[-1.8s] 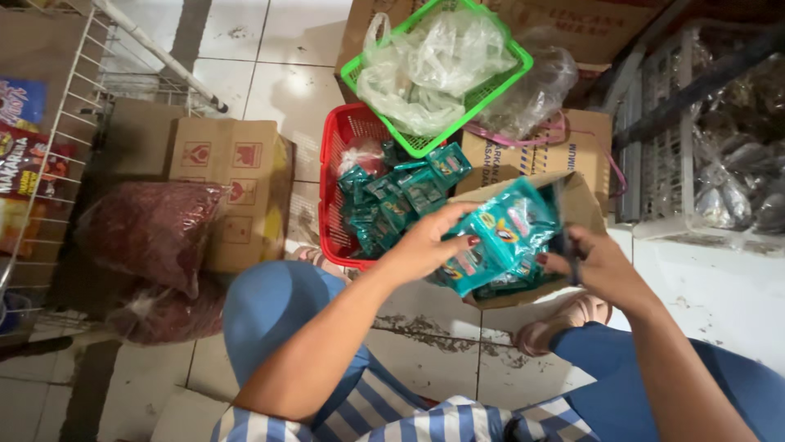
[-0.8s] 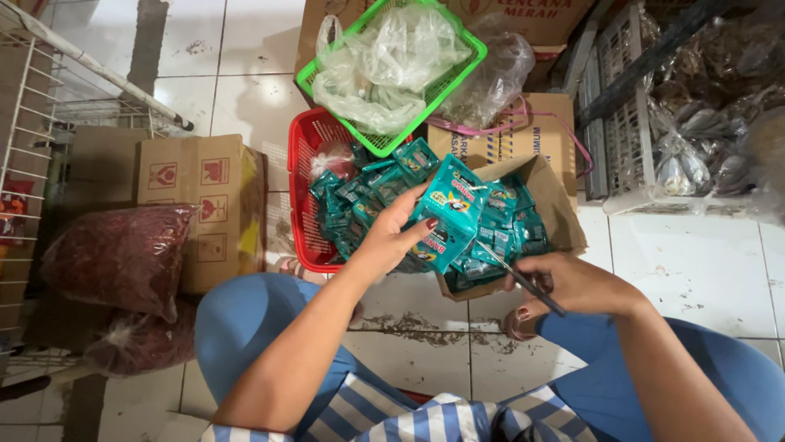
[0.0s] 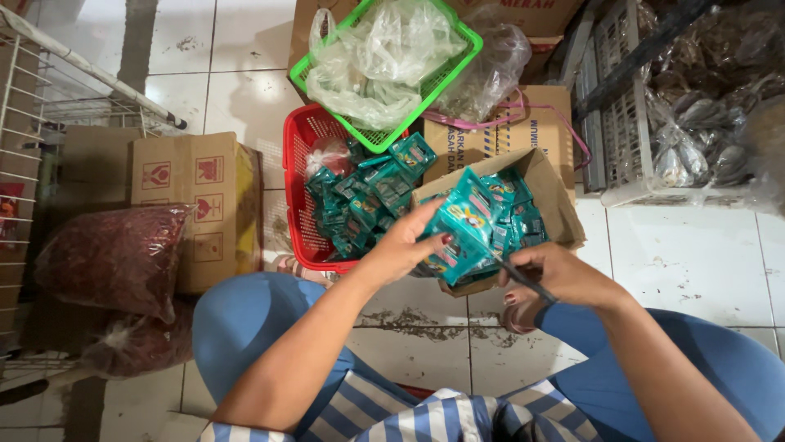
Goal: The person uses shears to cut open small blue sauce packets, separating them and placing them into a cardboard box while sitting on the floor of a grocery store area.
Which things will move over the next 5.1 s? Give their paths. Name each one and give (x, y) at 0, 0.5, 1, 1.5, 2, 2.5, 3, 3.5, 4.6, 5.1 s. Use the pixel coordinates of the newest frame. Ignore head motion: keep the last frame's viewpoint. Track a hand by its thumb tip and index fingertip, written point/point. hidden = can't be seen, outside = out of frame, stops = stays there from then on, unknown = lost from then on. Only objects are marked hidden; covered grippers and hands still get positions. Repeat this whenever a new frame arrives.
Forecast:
black-handled scissors: (518, 275) (509, 280) (510, 270) (556, 231) (525, 277) (519, 279) (512, 285) (505, 285) (554, 231) (512, 280)
strip of teal sauce packets: (460, 227) (467, 247) (461, 264) (494, 239) (453, 220) (459, 234) (464, 246) (469, 262) (484, 241) (458, 221)
left hand: (449, 239)/(456, 201) (463, 259)/(465, 203) (461, 263)/(466, 206) (478, 266)/(478, 236) (448, 238)/(447, 200) (456, 248)/(456, 204) (463, 264)/(461, 215) (470, 276)/(467, 225) (464, 252)/(473, 237) (443, 232)/(449, 208)
right hand: (508, 305)/(505, 285) (493, 302)/(495, 287) (490, 289)/(500, 280) (525, 249)/(529, 232) (520, 316)/(510, 288) (505, 307)/(508, 292) (501, 312)/(500, 294) (492, 312)/(497, 292) (525, 237)/(528, 229) (506, 318)/(504, 294)

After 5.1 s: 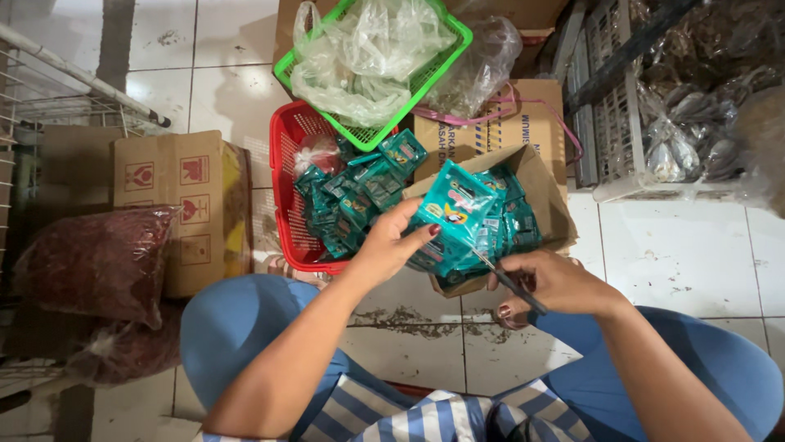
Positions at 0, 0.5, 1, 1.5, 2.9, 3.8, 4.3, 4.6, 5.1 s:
strip of teal sauce packets: (450, 219) (452, 221) (460, 232) (462, 262) (456, 226) (468, 253) (460, 271) stops
left hand: (435, 231)/(441, 206) (442, 242)/(445, 203) (453, 255)/(457, 216) (461, 270)/(465, 227) (444, 234)/(448, 200) (462, 257)/(462, 218) (465, 265)/(471, 217) stops
right hand: (500, 316)/(498, 291) (500, 309)/(498, 290) (494, 308)/(494, 293) (485, 310)/(491, 294) (515, 312)/(507, 291) (505, 308)/(505, 288) (499, 301)/(495, 286) stops

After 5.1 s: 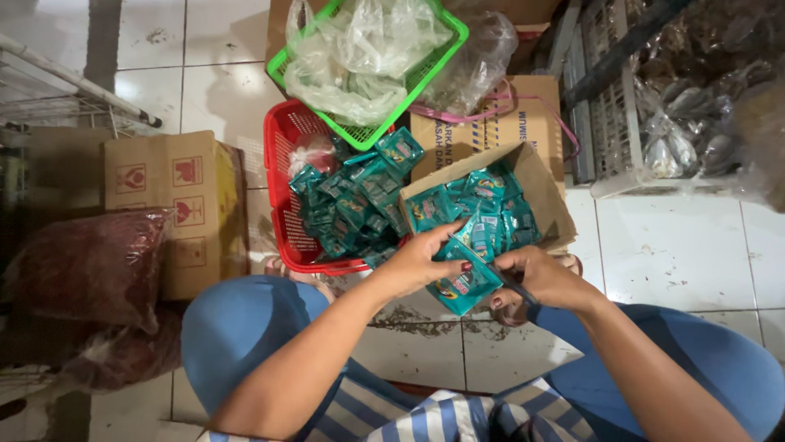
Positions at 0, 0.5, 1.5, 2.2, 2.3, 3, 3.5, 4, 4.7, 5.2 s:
black-handled scissors: (504, 277) (523, 243) (518, 273) (513, 280) (515, 277) (505, 280) (518, 261) (454, 290) (456, 260) (443, 225)
strip of teal sauce packets: (461, 276) (478, 264) (461, 228) (462, 239) (462, 239) (465, 264) (469, 272) hidden hidden hidden
left hand: (465, 268)/(471, 223) (473, 260)/(476, 250) (441, 222)/(453, 214) (459, 254)/(464, 226) (460, 253)/(465, 228) (471, 270)/(477, 231) (473, 265)/(478, 233) (404, 222)/(402, 209) (396, 222)/(395, 217) (384, 213)/(375, 191)
right hand: (494, 305)/(492, 291) (495, 267)/(498, 256) (513, 312)/(508, 289) (506, 310)/(508, 292) (504, 307)/(508, 292) (493, 306)/(492, 292) (499, 280)/(506, 269) (454, 307)/(457, 276) (446, 268)/(455, 252) (424, 237)/(428, 213)

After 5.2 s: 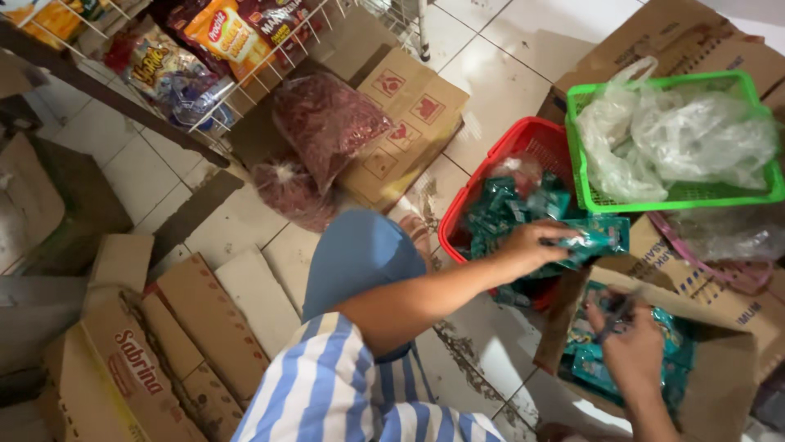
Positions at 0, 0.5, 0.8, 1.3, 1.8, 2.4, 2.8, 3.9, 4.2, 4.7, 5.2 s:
black-handled scissors: (616, 316) (684, 322) (750, 345) (745, 339) outside (685, 392) (650, 395) (667, 400) (661, 402) (669, 399) (662, 398)
strip of teal sauce packets: (589, 238) (630, 290) (678, 310) (659, 273) (706, 315) (662, 278) (665, 293) (673, 293) (676, 310) (676, 305) (671, 313)
left hand: (566, 257)/(576, 234) (633, 283)/(654, 253) (639, 280)/(703, 260) (670, 283)/(673, 278) (666, 327)/(688, 313) (659, 281)/(664, 277) (651, 293)/(657, 294) (651, 299)/(657, 299) (653, 315)/(671, 309) (644, 312)/(662, 306) (641, 317)/(650, 317)
right hand: (589, 308)/(610, 294) (650, 315)/(655, 294) (731, 330)/(723, 324) (699, 327)/(703, 308) (759, 356)/(779, 351) (654, 411)/(651, 378) (622, 428)/(619, 387) (643, 440)/(635, 398) (633, 436)/(629, 397) (646, 441)/(635, 399) (640, 436)/(629, 400)

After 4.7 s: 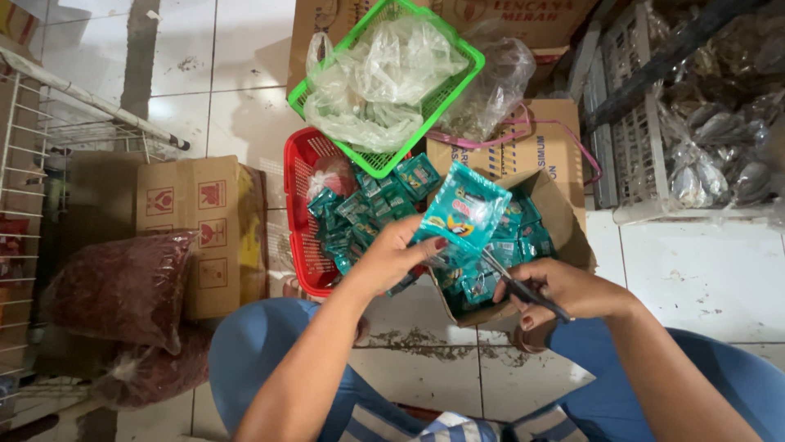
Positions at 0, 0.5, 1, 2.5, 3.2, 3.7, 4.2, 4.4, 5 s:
strip of teal sauce packets: (464, 215) (467, 222) (470, 225) (478, 254) (476, 257) (472, 267) stops
left hand: (443, 246)/(453, 227) (445, 251)/(455, 241) (449, 256)/(458, 242) (471, 277)/(481, 255) (471, 279)/(478, 261) (468, 289)/(476, 270) (469, 291)/(479, 263) (467, 290)/(476, 264) (467, 297)/(484, 264)
right hand: (523, 331)/(501, 302) (516, 332)/(498, 308) (516, 327)/(507, 304) (502, 324)/(505, 312) (497, 318)/(506, 308) (509, 329)/(515, 319) (497, 323)/(507, 308) (505, 329)/(505, 309) (501, 336)/(503, 309)

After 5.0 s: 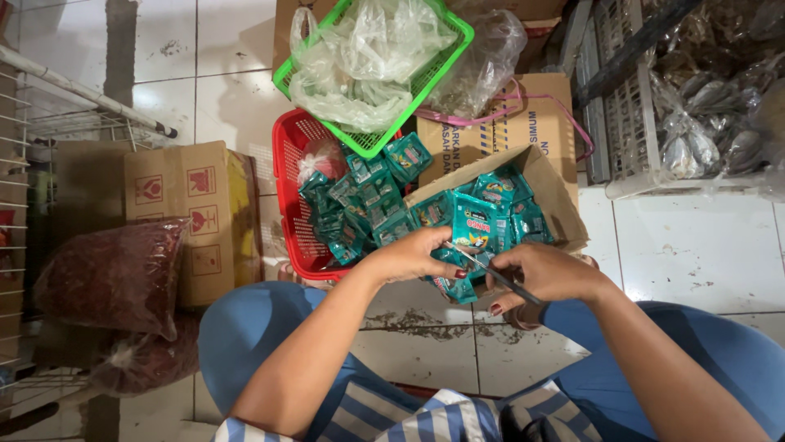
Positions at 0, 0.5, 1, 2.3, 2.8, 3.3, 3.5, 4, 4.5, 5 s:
black-handled scissors: (500, 277) (502, 275) (503, 235) (510, 177) (491, 250) (489, 253) (490, 252) (498, 252) (494, 254) (492, 255)
strip of teal sauce packets: (466, 248) (456, 272) (457, 248) hidden hidden hidden hidden hidden hidden hidden
strip of teal sauce packets: hidden hidden hidden (432, 208) (413, 195) (444, 203) (448, 202) (452, 204) (456, 207) (466, 211)
left hand: (461, 279)/(479, 245) (461, 277)/(477, 235) (461, 249)/(460, 233) (411, 225)/(415, 215) (389, 216)/(398, 198) (418, 212)/(426, 193) (425, 215)/(428, 207) (427, 216)/(437, 213) (433, 214)/(443, 221) (441, 213)/(448, 224)
right hand: (495, 317)/(497, 290) (495, 305)/(511, 288) (483, 269)/(480, 241) (477, 209)/(482, 176) (488, 301)/(474, 234) (483, 298)/(482, 241) (483, 296)/(486, 242) (489, 289)/(501, 254) (487, 292)/(501, 258) (486, 291)/(496, 258)

